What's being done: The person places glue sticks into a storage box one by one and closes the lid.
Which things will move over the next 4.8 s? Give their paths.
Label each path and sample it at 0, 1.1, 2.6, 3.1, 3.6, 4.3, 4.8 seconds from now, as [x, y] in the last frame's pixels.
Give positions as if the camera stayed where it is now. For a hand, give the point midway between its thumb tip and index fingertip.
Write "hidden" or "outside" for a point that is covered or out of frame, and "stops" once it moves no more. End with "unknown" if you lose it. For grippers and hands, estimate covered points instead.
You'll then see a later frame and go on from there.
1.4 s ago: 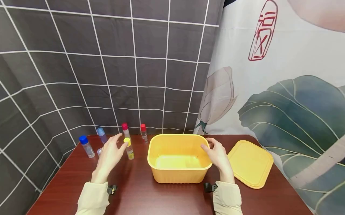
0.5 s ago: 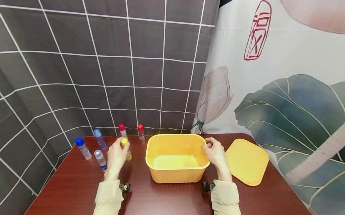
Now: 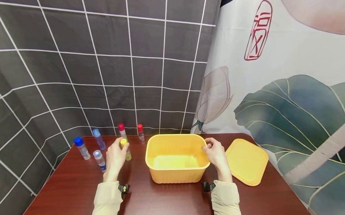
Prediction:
yellow-capped glue stick: [127, 150] [129, 143] [161, 136] [177, 142] [187, 151] [193, 153] [194, 154]
left hand: [126, 141] [128, 135] [166, 131] [182, 139] [192, 147] [199, 148] [201, 151]

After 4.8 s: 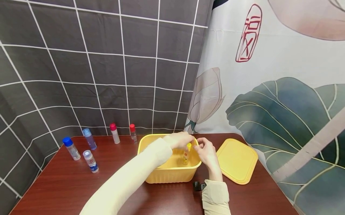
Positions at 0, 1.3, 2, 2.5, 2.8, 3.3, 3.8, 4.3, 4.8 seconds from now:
left hand: [193, 150] [188, 139] [165, 137] [147, 139] [135, 138] [121, 138] [104, 138] [92, 143] [92, 147]

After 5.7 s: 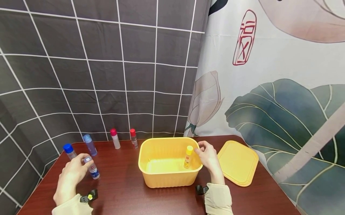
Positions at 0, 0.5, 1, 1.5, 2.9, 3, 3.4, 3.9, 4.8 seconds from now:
clear-capped glue stick with dark blue label: [92, 168] [92, 169] [94, 165] [102, 157] [131, 146] [134, 146] [143, 142] [155, 146] [177, 151]
left hand: [92, 159] [92, 161] [93, 157] [101, 151] [128, 141] [132, 141] [144, 137] [161, 143] [182, 150]

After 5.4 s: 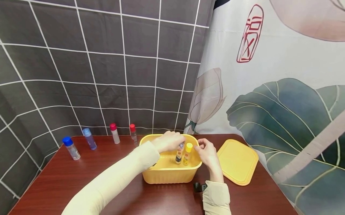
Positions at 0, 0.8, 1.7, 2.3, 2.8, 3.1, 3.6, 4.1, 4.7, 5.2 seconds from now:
left hand: [184, 148] [184, 149] [186, 147] [179, 136] [162, 125] [148, 122] [136, 124] stops

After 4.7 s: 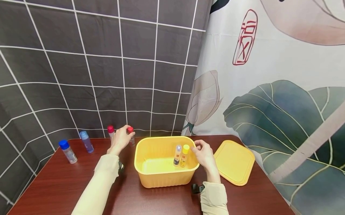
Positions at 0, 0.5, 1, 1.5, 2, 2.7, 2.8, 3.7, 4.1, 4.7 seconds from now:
clear glue stick with red cap: [132, 136] [132, 133] [134, 127] [141, 127] [151, 133] [166, 147] [167, 148] [168, 154] stops
left hand: [134, 131] [134, 129] [138, 123] [149, 124] [159, 132] [171, 144] [172, 145] [173, 150] stops

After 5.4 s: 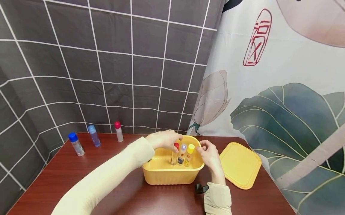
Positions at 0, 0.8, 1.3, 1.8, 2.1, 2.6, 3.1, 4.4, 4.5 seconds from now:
whitish glue stick with crimson cap: [119, 131] [119, 131] [119, 131] [119, 131] [119, 131] [119, 131] [122, 133] [135, 126] [138, 126]
left hand: [182, 147] [166, 133] [145, 126] [130, 121] [125, 121] [122, 122] [121, 125] [128, 117] [131, 116]

